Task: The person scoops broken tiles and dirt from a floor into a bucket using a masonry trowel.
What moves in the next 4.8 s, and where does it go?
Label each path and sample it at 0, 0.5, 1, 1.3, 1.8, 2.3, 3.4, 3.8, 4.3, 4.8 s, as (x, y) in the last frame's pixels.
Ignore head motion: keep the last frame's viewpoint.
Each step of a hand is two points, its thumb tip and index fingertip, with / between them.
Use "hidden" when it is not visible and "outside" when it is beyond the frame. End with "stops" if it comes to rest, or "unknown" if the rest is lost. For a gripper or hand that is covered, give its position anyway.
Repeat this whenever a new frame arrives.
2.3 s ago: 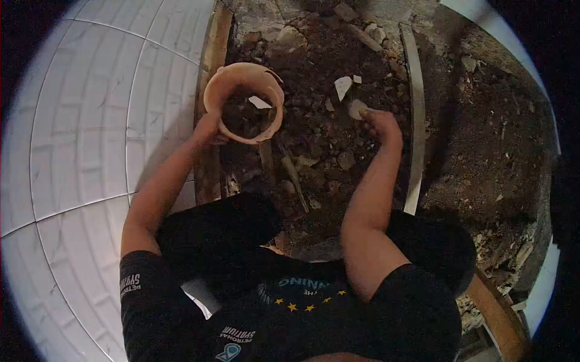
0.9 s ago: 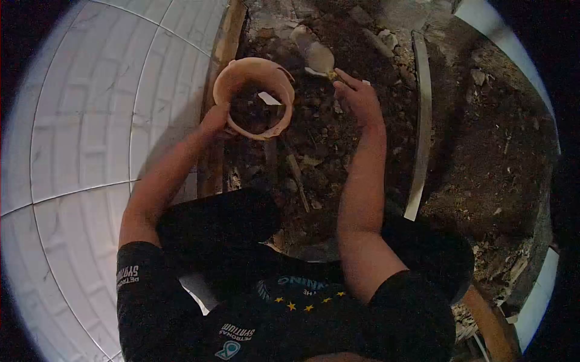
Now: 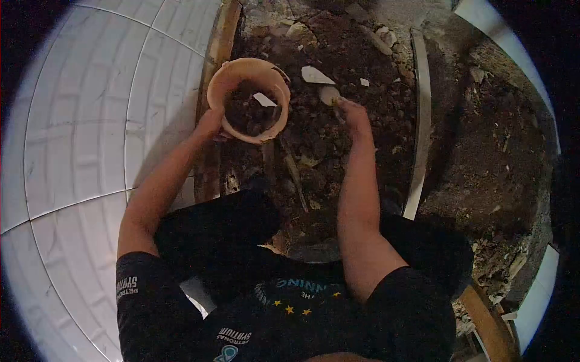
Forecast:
masonry trowel: (330, 96) (327, 86) (302, 63) (328, 65) (347, 123) (334, 110) (282, 64) (366, 80) (388, 155) (400, 140)
large white triangular tile shard: (315, 76) (318, 70) (276, 55) (247, 114) (252, 116) (253, 117) (250, 114) (246, 118) (256, 115) (260, 113)
left hand: (225, 106)/(229, 118) (223, 105)/(227, 115) (224, 106)/(226, 115) (226, 113)/(222, 119) (230, 112)/(227, 118) (234, 113)/(229, 118) (222, 102)/(226, 112) (217, 106)/(224, 115) (230, 104)/(234, 108) (238, 98)/(239, 108)
right hand: (341, 101)/(341, 99) (338, 92)/(338, 89) (321, 88)/(322, 75) (340, 88)/(344, 77) (363, 127)/(364, 123) (336, 118)/(337, 116) (301, 93)/(307, 76) (368, 98)/(372, 97) (372, 145)/(373, 152) (376, 147)/(381, 151)

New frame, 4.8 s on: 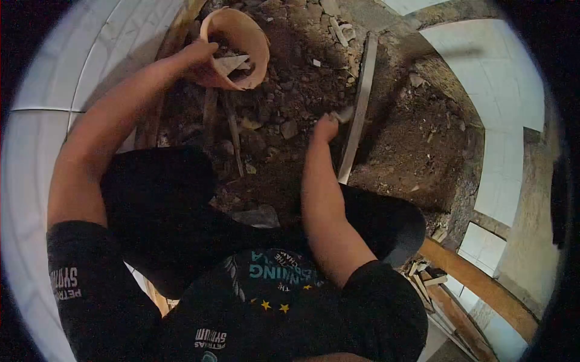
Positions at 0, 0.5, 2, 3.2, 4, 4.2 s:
masonry trowel: (343, 115) (325, 108) (337, 110) (312, 86) (317, 75) (317, 59)
left hand: (218, 43)/(211, 54) (209, 46)/(212, 54) (212, 46)/(213, 51) (223, 44)/(218, 48) (208, 52)/(205, 60) (207, 51)/(202, 60)
right hand: (320, 117)/(323, 122) (312, 111)/(315, 113) (328, 111)/(332, 115) (306, 91)/(306, 95) (318, 87)/(313, 86) (319, 72)/(312, 72)

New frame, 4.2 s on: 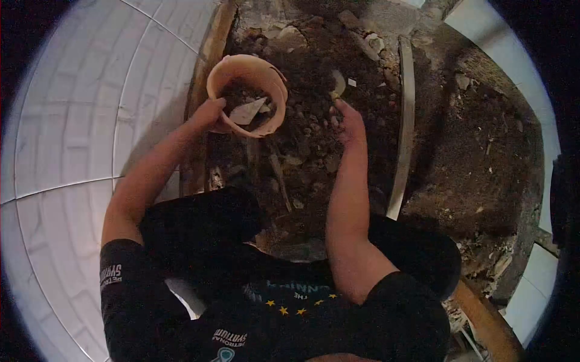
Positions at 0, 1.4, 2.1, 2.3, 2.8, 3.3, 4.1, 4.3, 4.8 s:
masonry trowel: (337, 86) (355, 105) (347, 91) (344, 95) (306, 66) (361, 107) (352, 126) (351, 128) (333, 115)
right hand: (342, 101)/(337, 102) (344, 116)/(350, 116) (344, 94)/(343, 99) (351, 103)/(347, 104) (319, 91)/(319, 85) (362, 111)/(366, 108) (366, 124)/(368, 124) (368, 127)/(369, 128) (335, 116)/(334, 119)

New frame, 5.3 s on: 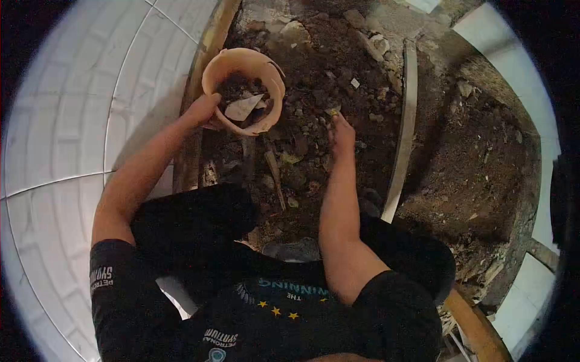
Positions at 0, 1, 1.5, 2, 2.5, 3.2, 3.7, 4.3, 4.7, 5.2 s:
masonry trowel: (333, 110) (313, 67) (364, 111) (341, 100) (386, 108) (374, 118) (371, 117) (369, 115) (349, 102) (363, 119)
right hand: (337, 115)/(339, 112) (322, 91)/(325, 82) (356, 118)/(365, 113) (340, 111)/(346, 106) (377, 119)/(385, 115) (369, 126)/(373, 127) (372, 123)/(374, 125) (378, 120)/(376, 121) (354, 112)/(355, 109) (371, 121)/(370, 122)

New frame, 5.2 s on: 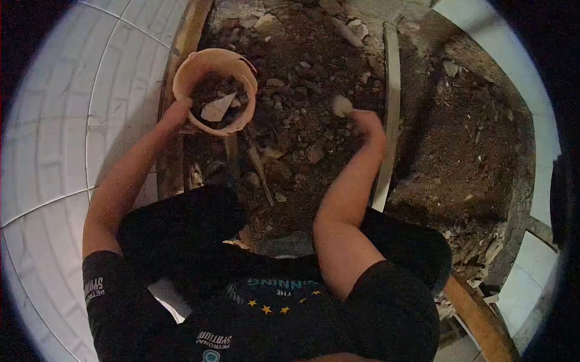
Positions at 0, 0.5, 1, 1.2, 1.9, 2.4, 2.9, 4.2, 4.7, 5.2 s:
masonry trowel: (342, 107) (365, 109) (344, 108) (356, 114) (363, 117) (342, 113) (337, 99) (327, 85) (224, 68) (357, 90)
right hand: (349, 109)/(350, 109) (364, 111)/(363, 112) (352, 112)/(351, 114) (366, 114)/(364, 116) (368, 117)/(366, 120) (355, 114)/(354, 118) (332, 102)/(334, 103) (333, 93)/(332, 92) (238, 97)/(242, 80) (366, 98)/(359, 104)

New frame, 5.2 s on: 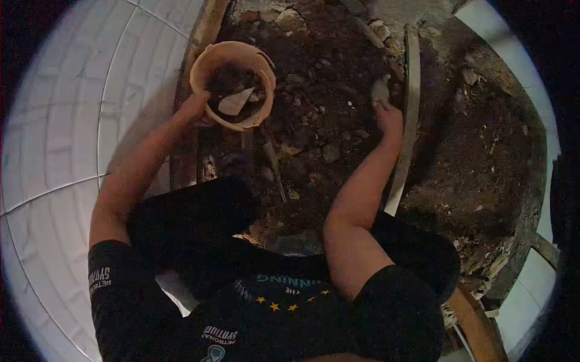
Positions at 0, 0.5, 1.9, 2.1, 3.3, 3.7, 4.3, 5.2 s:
masonry trowel: (380, 92) (362, 105) (352, 96) (357, 94) (386, 112) (356, 104) (344, 107) (344, 119)
right hand: (387, 101)/(380, 106) (356, 114)/(360, 109) (356, 104)/(353, 99) (362, 101)/(361, 97) (374, 116)/(378, 118) (354, 110)/(359, 109) (353, 111)/(357, 108) (358, 112)/(361, 110)

